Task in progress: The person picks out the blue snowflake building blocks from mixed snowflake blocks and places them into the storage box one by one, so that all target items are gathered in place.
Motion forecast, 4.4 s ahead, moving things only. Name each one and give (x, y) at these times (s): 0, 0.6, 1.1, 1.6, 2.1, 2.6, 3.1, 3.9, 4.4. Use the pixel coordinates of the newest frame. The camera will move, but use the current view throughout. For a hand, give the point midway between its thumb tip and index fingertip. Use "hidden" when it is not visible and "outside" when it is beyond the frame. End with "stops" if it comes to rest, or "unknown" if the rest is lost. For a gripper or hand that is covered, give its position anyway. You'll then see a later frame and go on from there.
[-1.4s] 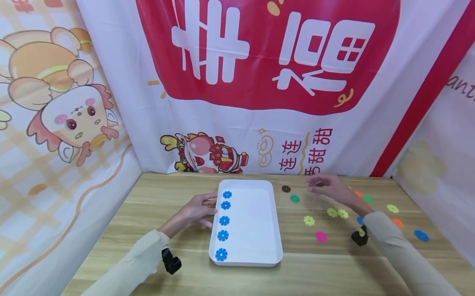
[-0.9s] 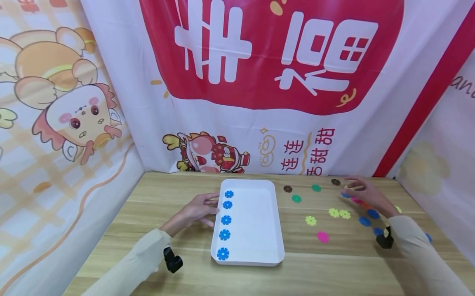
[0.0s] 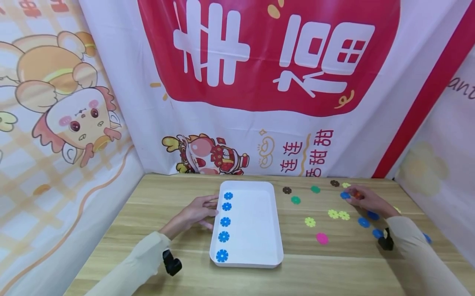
blue snowflake block: (346, 196) (346, 195) (334, 187) (285, 178) (249, 187) (241, 194) stops
right hand: (341, 195) (342, 195) (331, 184) (285, 176) (249, 185) (240, 191) (239, 190) (292, 188) (344, 202)

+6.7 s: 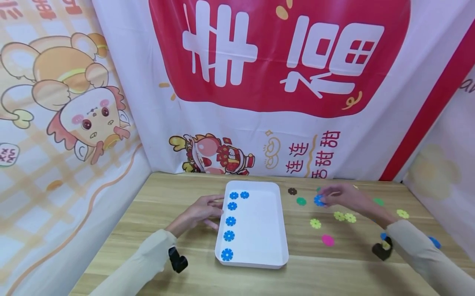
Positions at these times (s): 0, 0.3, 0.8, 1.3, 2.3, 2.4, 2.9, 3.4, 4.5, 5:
blue snowflake block: (320, 200) (289, 196) (255, 199) (245, 205) stops
right hand: (315, 198) (287, 193) (255, 197) (244, 201) (251, 197) (255, 195) (285, 191) (327, 198) (380, 237) (382, 237)

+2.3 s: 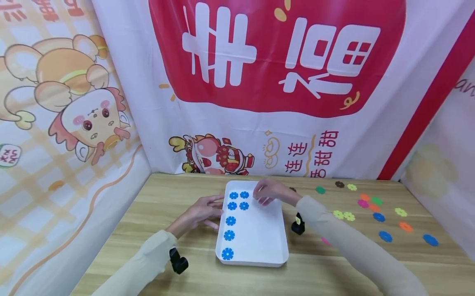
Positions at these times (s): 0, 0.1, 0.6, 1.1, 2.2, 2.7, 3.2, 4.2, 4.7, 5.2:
blue snowflake block: (385, 236) (385, 236) (385, 236) (385, 236) (385, 235) (385, 235) (385, 234) (289, 204) (255, 213) (244, 220)
right hand: (251, 196) (255, 194) (284, 191) (325, 197) (378, 235) (381, 235) (380, 234) (289, 202) (254, 209) (243, 216)

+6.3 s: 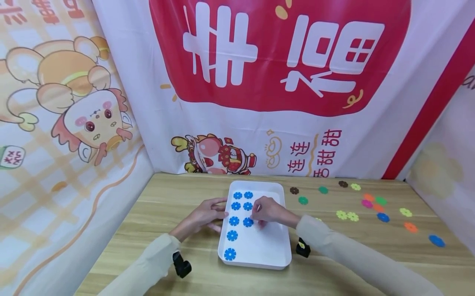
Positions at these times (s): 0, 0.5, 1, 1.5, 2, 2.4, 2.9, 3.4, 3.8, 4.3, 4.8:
blue snowflake block: (383, 217) (383, 217) (383, 217) (383, 217) (383, 217) (383, 217) (383, 218) (383, 218) (383, 218) (363, 208) (317, 198)
right hand: (248, 216) (266, 206) (306, 197) (352, 194) (377, 199) (381, 216) (379, 218) (375, 218) (377, 219) (359, 205) (314, 195)

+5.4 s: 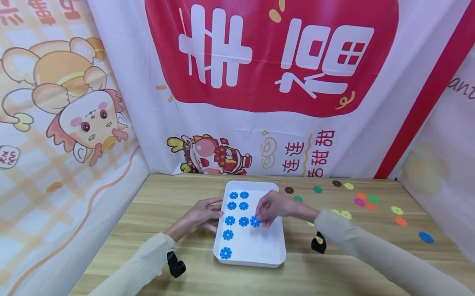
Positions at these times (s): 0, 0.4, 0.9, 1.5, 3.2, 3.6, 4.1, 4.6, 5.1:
blue snowflake block: (255, 221) (245, 237) stops
blue snowflake block: hidden hidden hidden hidden (424, 236) (426, 236) (426, 235) (413, 226) (351, 201)
right hand: (254, 217) (242, 231) (243, 231) (256, 216) (417, 227) (418, 232) (420, 235) (406, 219) (350, 197)

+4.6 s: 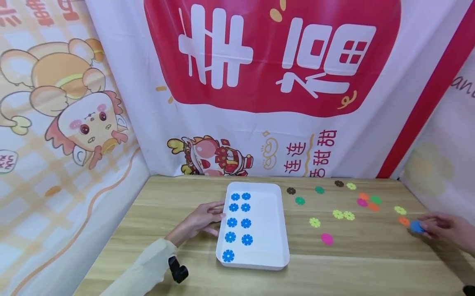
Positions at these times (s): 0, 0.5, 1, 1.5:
blue snowflake block: (417, 226) (355, 201) (288, 219) hidden
right hand: (409, 219) (353, 198) (287, 216) unknown

